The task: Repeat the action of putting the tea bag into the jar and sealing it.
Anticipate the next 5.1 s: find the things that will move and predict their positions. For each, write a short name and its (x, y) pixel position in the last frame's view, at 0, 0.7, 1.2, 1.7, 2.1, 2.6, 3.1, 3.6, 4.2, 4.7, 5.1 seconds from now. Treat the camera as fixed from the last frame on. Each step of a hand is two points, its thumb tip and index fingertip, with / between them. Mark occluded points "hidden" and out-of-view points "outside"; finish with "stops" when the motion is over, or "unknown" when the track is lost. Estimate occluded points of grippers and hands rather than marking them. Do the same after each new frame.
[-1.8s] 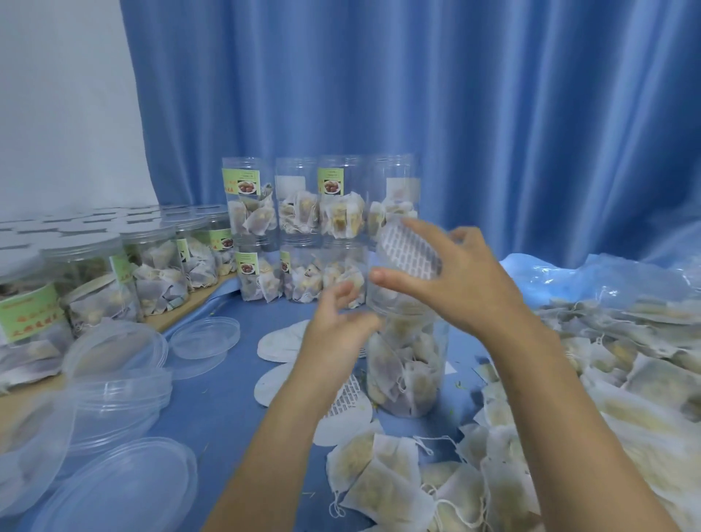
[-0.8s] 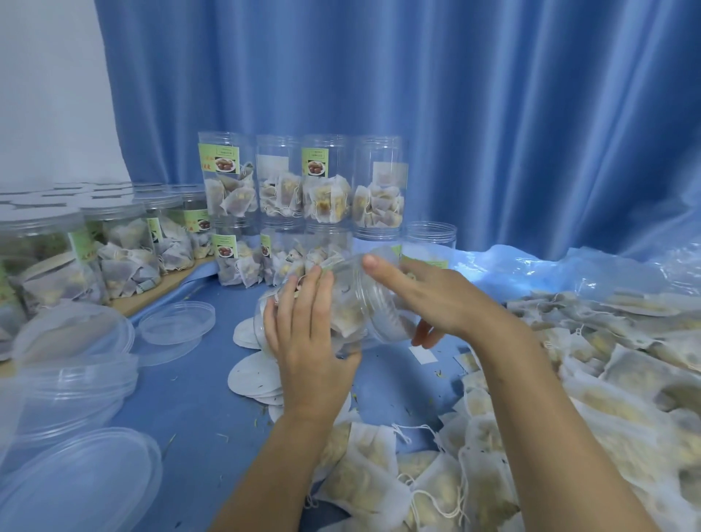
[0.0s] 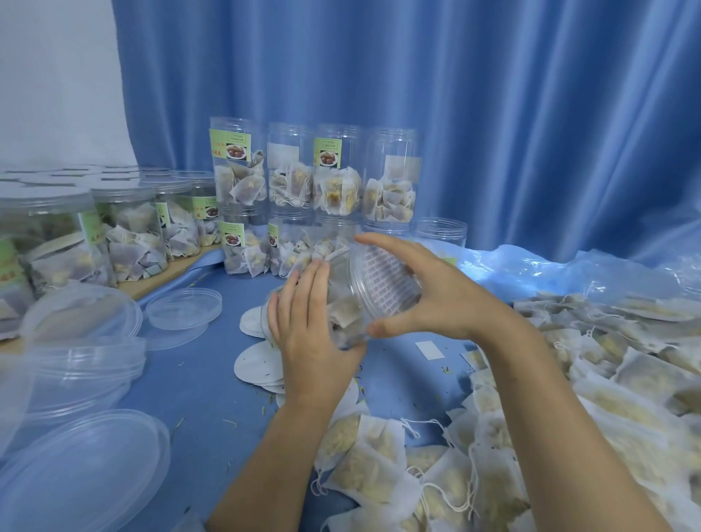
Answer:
clear plastic jar of tea bags: (338, 299) (324, 274) (22, 210) outside outside outside stops
clear lid with printed liner: (386, 281) (334, 236) (34, 139) outside outside outside stops
clear plastic jar of tea bags: (441, 241) (441, 241) (441, 241) (441, 241) (441, 241) (441, 241) (441, 241) (437, 257) (417, 307) (391, 329) (391, 329)
white tea bag: (338, 435) (338, 435) (338, 435) (338, 435) (338, 435) (338, 435) (338, 435) (338, 435) (338, 435) (338, 435) (343, 404)
left hand: (368, 322)/(322, 262) (366, 291)/(287, 231) (54, 258)/outside outside outside (90, 220)/(90, 212) (405, 279)/(397, 271) (369, 287)/(360, 279) (402, 309)/(373, 287) (305, 353)/(295, 330) (293, 358)/(286, 335)
right hand: (361, 343)/(352, 236) (299, 282)/(337, 191) outside outside outside (43, 212)/(53, 209) (419, 262)/(416, 256) (440, 244)/(448, 237) (413, 275)/(420, 262) (377, 333)/(380, 326) (325, 396)/(337, 382)

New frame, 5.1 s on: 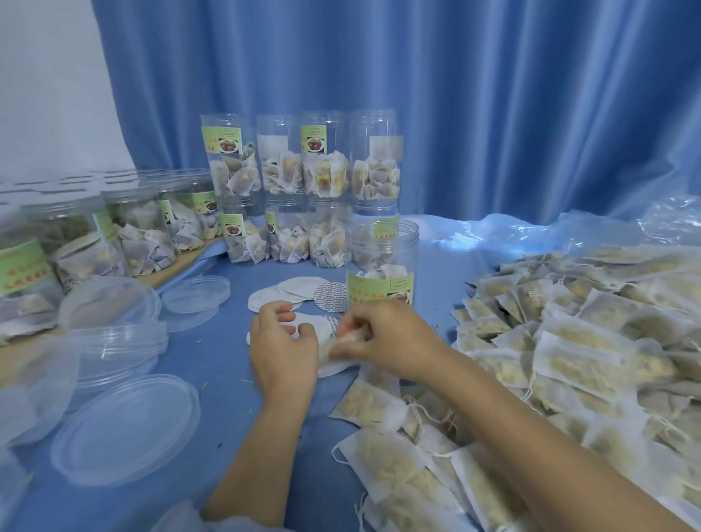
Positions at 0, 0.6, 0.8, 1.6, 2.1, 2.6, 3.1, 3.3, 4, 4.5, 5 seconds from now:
clear plastic lid: (126, 427) (126, 427) (126, 427) (126, 427) (126, 427) (153, 389) (254, 322) (281, 299) (283, 301) (288, 301) (300, 284)
round printed seal liner: (301, 330) (301, 330) (278, 326) (282, 296) (303, 296) (251, 326) (320, 271) (351, 242) (354, 252) (332, 289) (302, 285)
left hand: (297, 324)/(289, 305) (279, 322)/(267, 307) (267, 331)/(246, 317) (257, 302)/(253, 310) (279, 300)/(295, 291) (201, 387)/(165, 378) (271, 301)/(274, 299) (241, 268)/(267, 277) (231, 280)/(257, 295) (239, 282)/(266, 292) (281, 262)/(290, 251)
right hand: (327, 350)/(336, 338) (341, 240)/(337, 240) (281, 324)/(276, 314) (285, 274)/(287, 273) (300, 282)/(301, 305) (246, 312)/(250, 333) (329, 261)/(320, 264) (370, 239)/(365, 229) (374, 250)/(358, 257) (359, 276)/(340, 280) (340, 258)/(328, 232)

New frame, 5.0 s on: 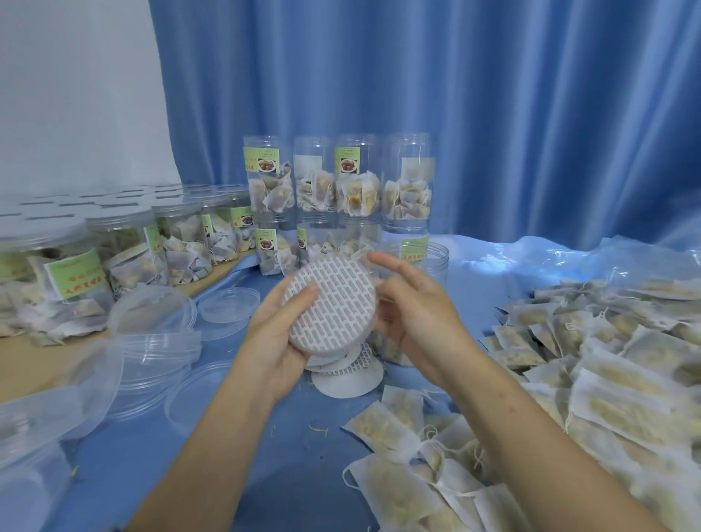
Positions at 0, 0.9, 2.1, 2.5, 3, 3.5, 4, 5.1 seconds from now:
clear plastic jar of tea bags: (416, 285) (406, 270) (355, 294) (258, 280) outside (12, 322) outside outside
clear plastic lid: (329, 305) (471, 262) (396, 275) (203, 199) outside outside outside hidden
round printed seal liner: (330, 305) (473, 262) (401, 274) (200, 192) outside outside outside hidden
left hand: (311, 283)/(320, 271) (431, 314)/(387, 242) (391, 331)/(362, 252) (266, 313)/(221, 237) outside outside (96, 259)/(103, 237) (376, 181)/(365, 164)
right hand: (369, 282)/(358, 255) (442, 255)/(465, 223) (359, 307)/(391, 229) (232, 279)/(276, 214) outside outside (114, 256)/(114, 208) (405, 164)/(422, 140)

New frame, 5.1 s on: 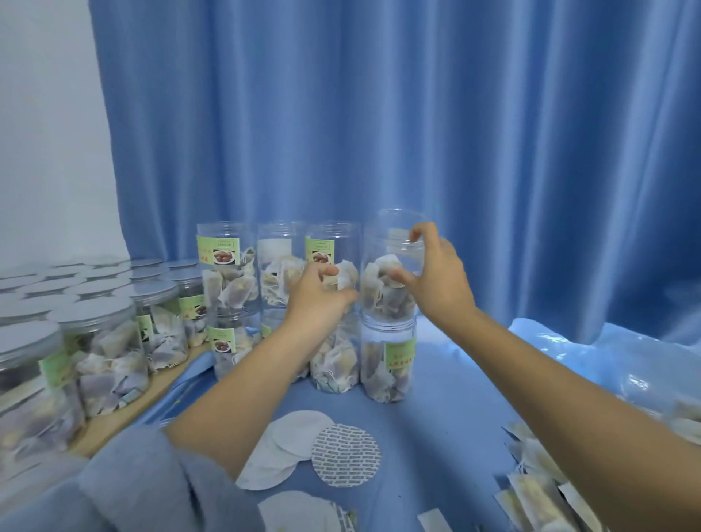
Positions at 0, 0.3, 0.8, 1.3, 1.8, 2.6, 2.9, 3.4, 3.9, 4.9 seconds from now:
clear plastic jar of tea bags: (392, 267) (399, 320) (409, 518) outside outside outside outside outside outside (397, 479)
clear plastic lid: outside outside outside outside outside outside outside outside outside (452, 494)
round printed seal liner: (294, 514) (294, 514) (294, 514) (294, 514) (294, 514) (271, 528) (268, 518) outside (253, 531) (425, 430)
white tea bag: outside outside outside outside (399, 414) (395, 493) (395, 493) (395, 493) (395, 493) hidden
left hand: (355, 291)/(341, 268) (414, 370)/(363, 286) outside/(348, 461) outside outside/(283, 521) outside outside (150, 510)/(196, 521) (203, 490)/(243, 473) outside/(367, 429)
right hand: (389, 268)/(407, 242) (393, 336)/(439, 296) outside/(457, 425) outside (413, 412)/(411, 385) outside (294, 531)/outside (289, 513)/(265, 510) outside/(248, 431) (385, 506)/(399, 380)

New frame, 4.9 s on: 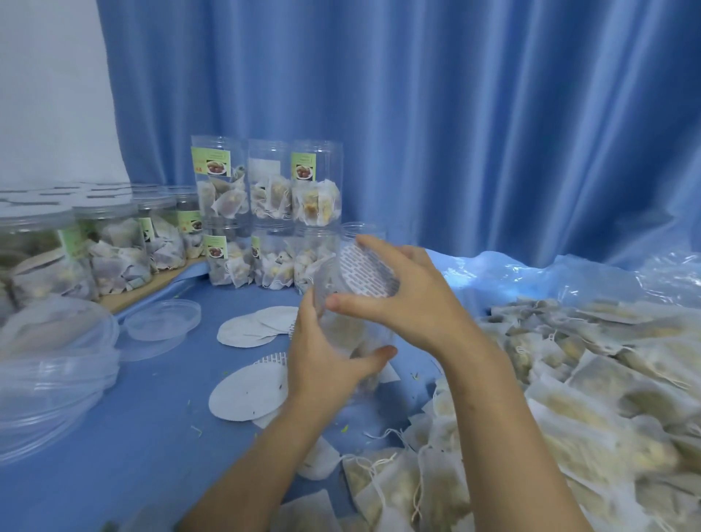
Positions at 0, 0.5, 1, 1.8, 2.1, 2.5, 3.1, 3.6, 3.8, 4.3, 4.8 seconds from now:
clear plastic jar of tea bags: (345, 313) (289, 311) (295, 324) (291, 323) (292, 313) (302, 281) outside outside outside outside outside
clear plastic lid: (366, 272) (335, 301) (330, 320) (332, 319) (321, 300) (304, 234) outside outside outside outside outside
round printed seal liner: (367, 271) (318, 305) (314, 325) (322, 322) (314, 300) (298, 228) hidden hidden hidden outside outside
left hand: (400, 351)/(328, 287) (337, 318)/(294, 267) (328, 357)/(301, 282) (332, 342)/(302, 279) (331, 343)/(286, 275) (347, 296)/(268, 228) outside outside outside outside outside
right hand: (326, 303)/(350, 234) (322, 329)/(335, 236) (345, 373)/(316, 279) (311, 286)/(360, 289) (292, 334)/(319, 246) (280, 296)/(321, 226) unknown

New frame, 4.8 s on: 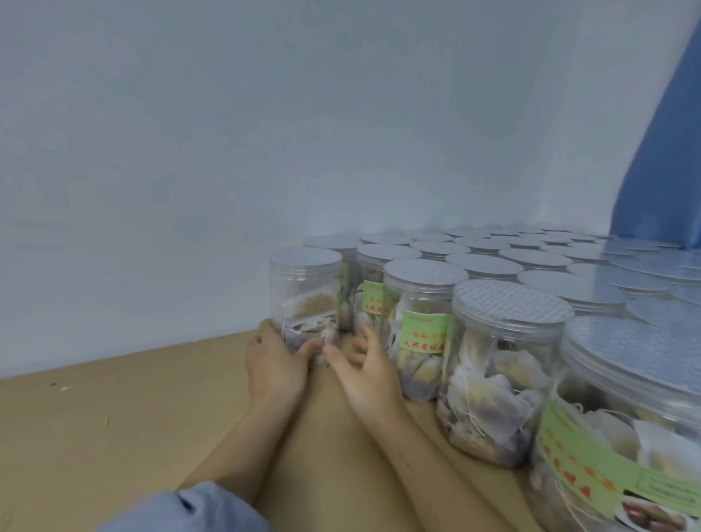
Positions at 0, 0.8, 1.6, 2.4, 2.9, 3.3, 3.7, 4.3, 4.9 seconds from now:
clear plastic jar of tea bags: (307, 305) (280, 291) (276, 323) hidden hidden hidden hidden hidden hidden
clear plastic lid: (306, 260) (279, 248) (276, 253) hidden hidden hidden hidden hidden hidden
round printed seal liner: (306, 257) (279, 245) (276, 249) hidden hidden hidden hidden hidden hidden
left hand: (316, 337)/(282, 328) (286, 339)/(243, 318) (361, 413)/(342, 366) unknown
right hand: (325, 344)/(356, 316) (303, 361)/(323, 322) (378, 451)/(381, 369) unknown

